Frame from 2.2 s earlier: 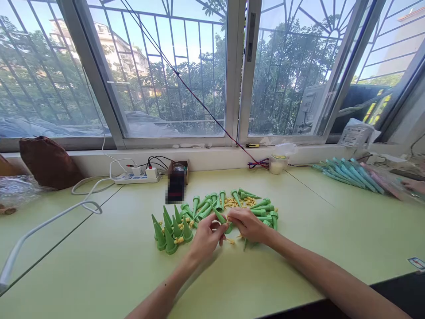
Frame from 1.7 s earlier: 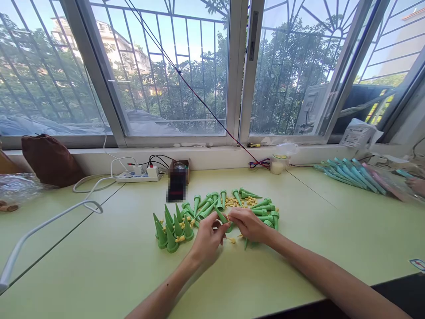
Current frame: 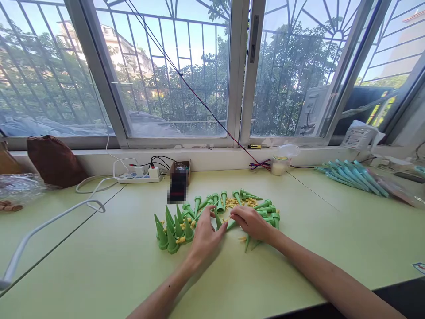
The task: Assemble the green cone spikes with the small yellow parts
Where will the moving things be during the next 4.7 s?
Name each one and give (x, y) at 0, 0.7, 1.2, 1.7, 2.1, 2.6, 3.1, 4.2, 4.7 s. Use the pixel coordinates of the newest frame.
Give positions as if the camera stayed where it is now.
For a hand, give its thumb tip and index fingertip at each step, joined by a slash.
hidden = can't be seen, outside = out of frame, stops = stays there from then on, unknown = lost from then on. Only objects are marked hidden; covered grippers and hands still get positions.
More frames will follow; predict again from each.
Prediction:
green cone spike: (218, 223) (222, 232) (222, 231) (220, 230) (218, 228) (217, 225) hidden (218, 220) (222, 223)
left hand: (226, 221)/(217, 207) (228, 227)/(232, 227) (230, 225)/(232, 223) (228, 222)/(230, 227) (225, 220)/(226, 222) (218, 215)/(206, 196) unknown

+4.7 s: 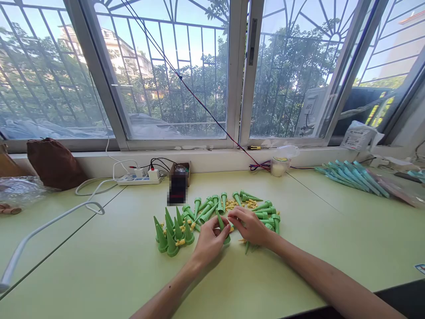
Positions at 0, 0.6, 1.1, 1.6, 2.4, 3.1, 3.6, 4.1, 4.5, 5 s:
left hand: (233, 224)/(230, 227) (230, 221)/(227, 224) stops

